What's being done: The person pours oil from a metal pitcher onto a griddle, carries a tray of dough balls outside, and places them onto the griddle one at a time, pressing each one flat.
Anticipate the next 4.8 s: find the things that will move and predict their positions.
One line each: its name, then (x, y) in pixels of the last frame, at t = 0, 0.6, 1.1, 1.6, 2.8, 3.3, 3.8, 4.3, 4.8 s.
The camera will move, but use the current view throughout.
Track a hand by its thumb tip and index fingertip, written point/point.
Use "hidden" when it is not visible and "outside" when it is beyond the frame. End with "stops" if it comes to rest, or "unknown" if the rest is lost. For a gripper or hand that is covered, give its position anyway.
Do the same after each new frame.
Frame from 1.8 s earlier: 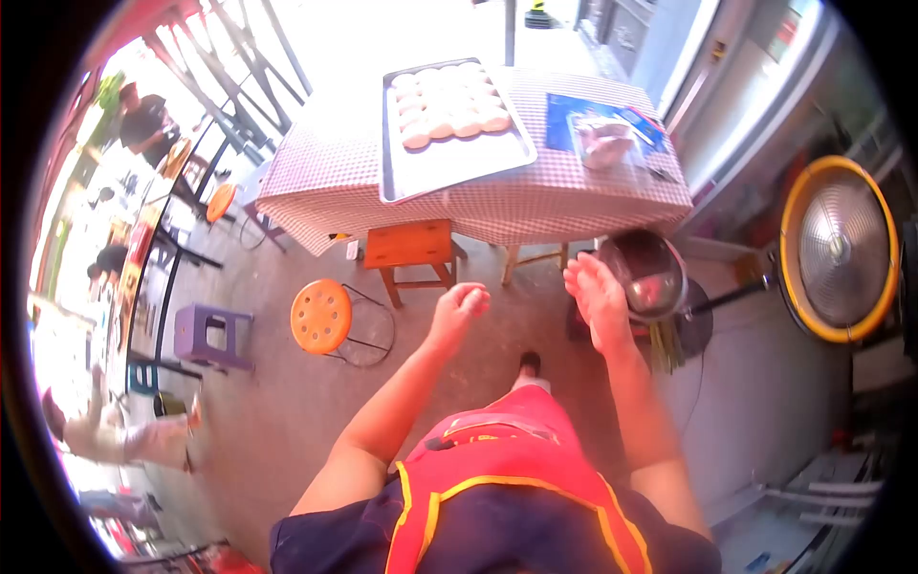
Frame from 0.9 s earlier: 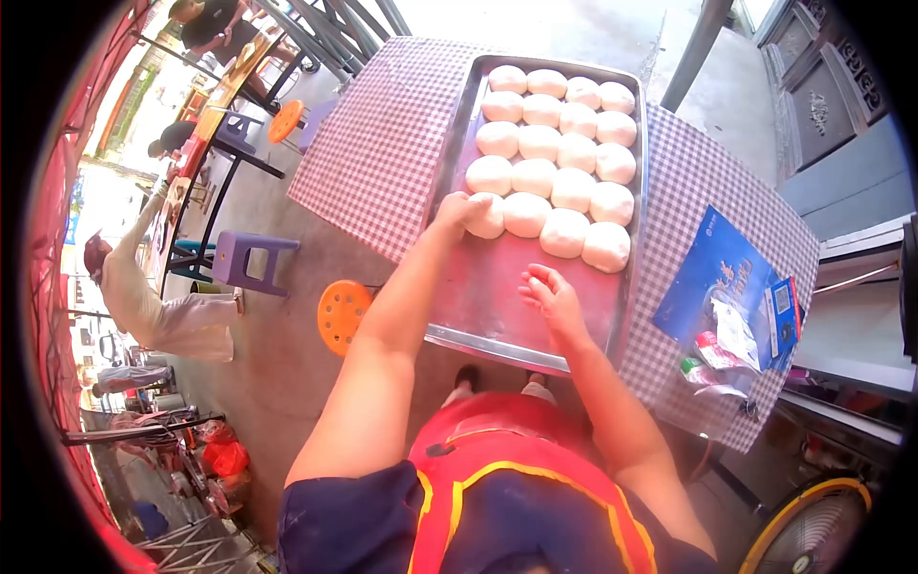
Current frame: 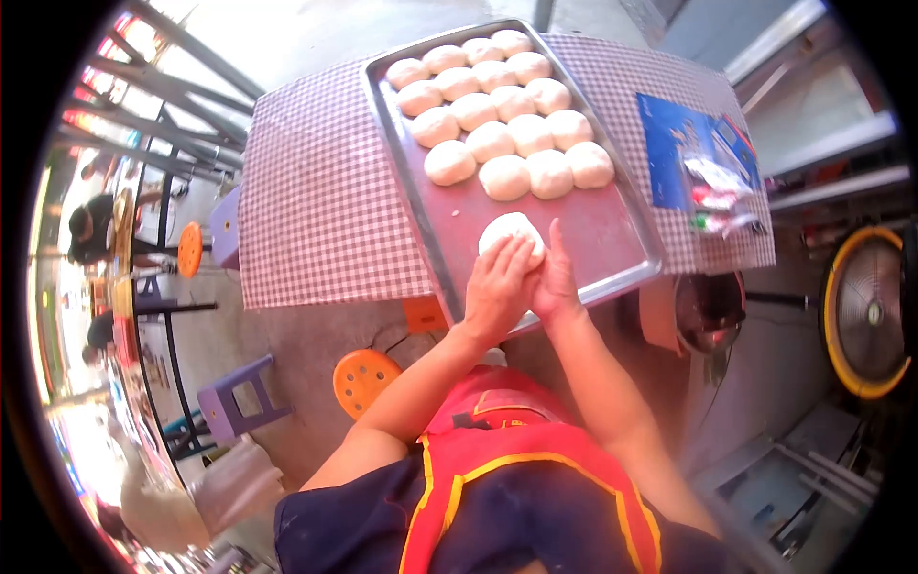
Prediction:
white dough ball: (511, 240) (636, 535) outside outside outside outside outside outside outside
left hand: (530, 273)/(532, 249) (636, 523)/(636, 517) outside/(608, 569) outside outside outside outside outside outside
right hand: (558, 224)/(515, 225) (640, 541)/(648, 522) outside outside outside outside outside outside outside

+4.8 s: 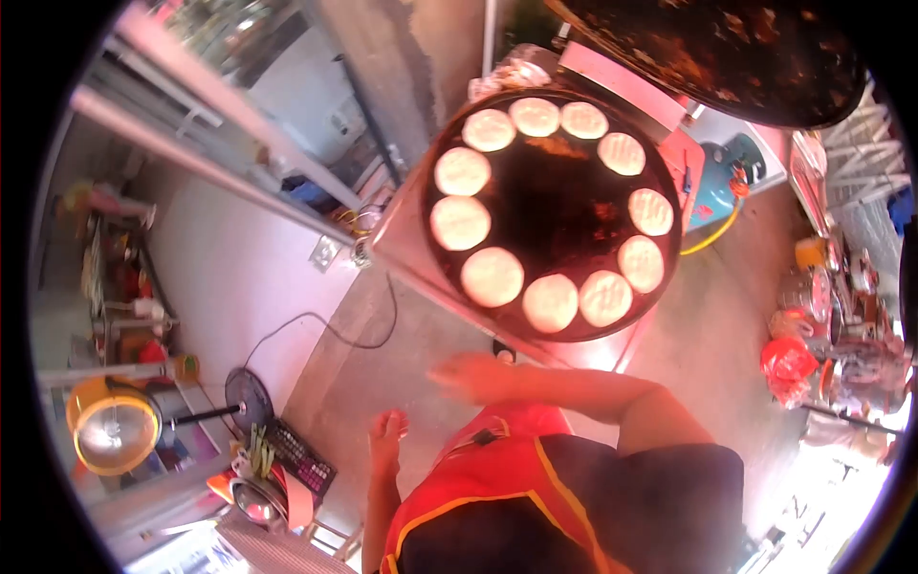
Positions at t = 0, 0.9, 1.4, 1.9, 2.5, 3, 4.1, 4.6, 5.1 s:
white dough ball: hidden outside outside outside outside outside (531, 359) (586, 222) (571, 230)
left hand: (394, 415)/(401, 415) outside outside outside outside outside (372, 503)/(373, 503) (381, 443)/(382, 438) (382, 423)/(383, 419)
right hand: (447, 394)/(432, 368) outside outside outside outside outside (536, 365)/(535, 349) (581, 229)/(594, 217) (554, 230)/(572, 204)

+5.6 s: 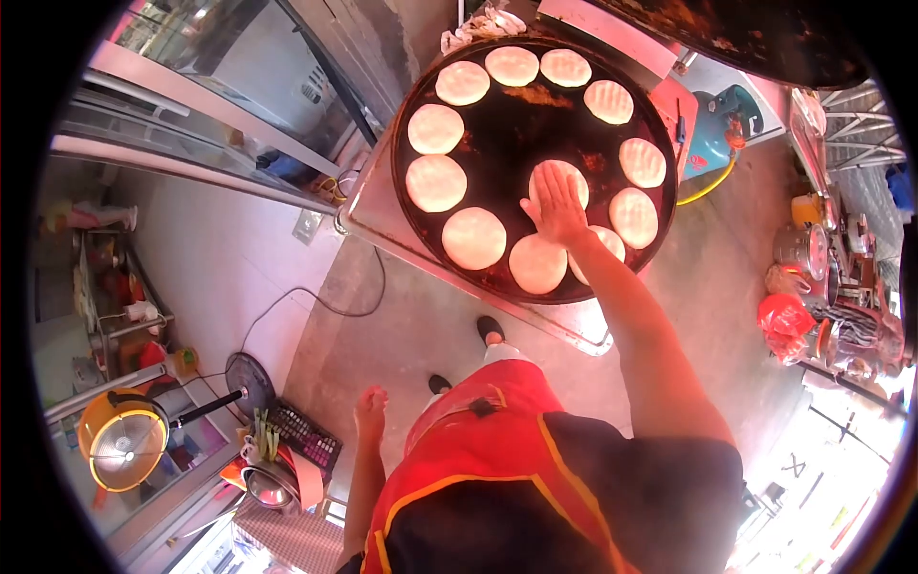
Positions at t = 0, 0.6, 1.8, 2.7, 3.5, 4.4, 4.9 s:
white dough ball: (558, 188) (526, 196) stops
left hand: (379, 393)/(380, 388) (381, 400)/(383, 396) (388, 398)/(389, 395) (388, 426)/(391, 423) outside outside outside
right hand: (525, 202)/(543, 166) (508, 214)/(519, 175) (520, 296)/(537, 255) (467, 287)/(475, 245) outside outside outside

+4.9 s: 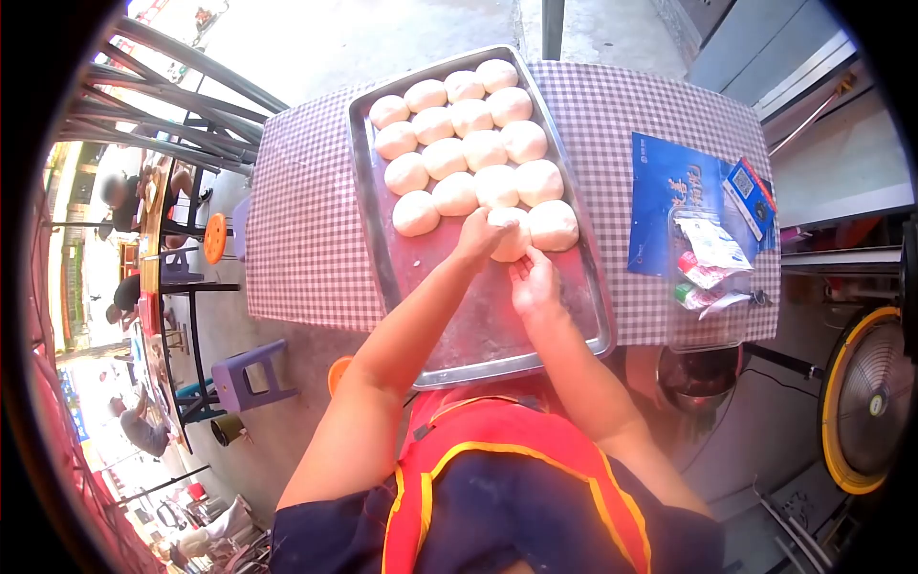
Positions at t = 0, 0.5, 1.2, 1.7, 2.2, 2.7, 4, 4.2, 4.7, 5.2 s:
white dough ball: (508, 234) (521, 267) outside outside outside outside outside outside hidden hidden
left hand: (516, 216)/(505, 213) (534, 296)/(528, 272) (570, 553)/(573, 553) outside outside outside outside outside (507, 546)/(516, 536) (501, 291)/(499, 277)
right hand: (531, 245)/(523, 240) (557, 254)/(516, 250) (559, 556)/(566, 544) outside outside outside outside outside outside/(579, 569) (561, 276)/(563, 266)

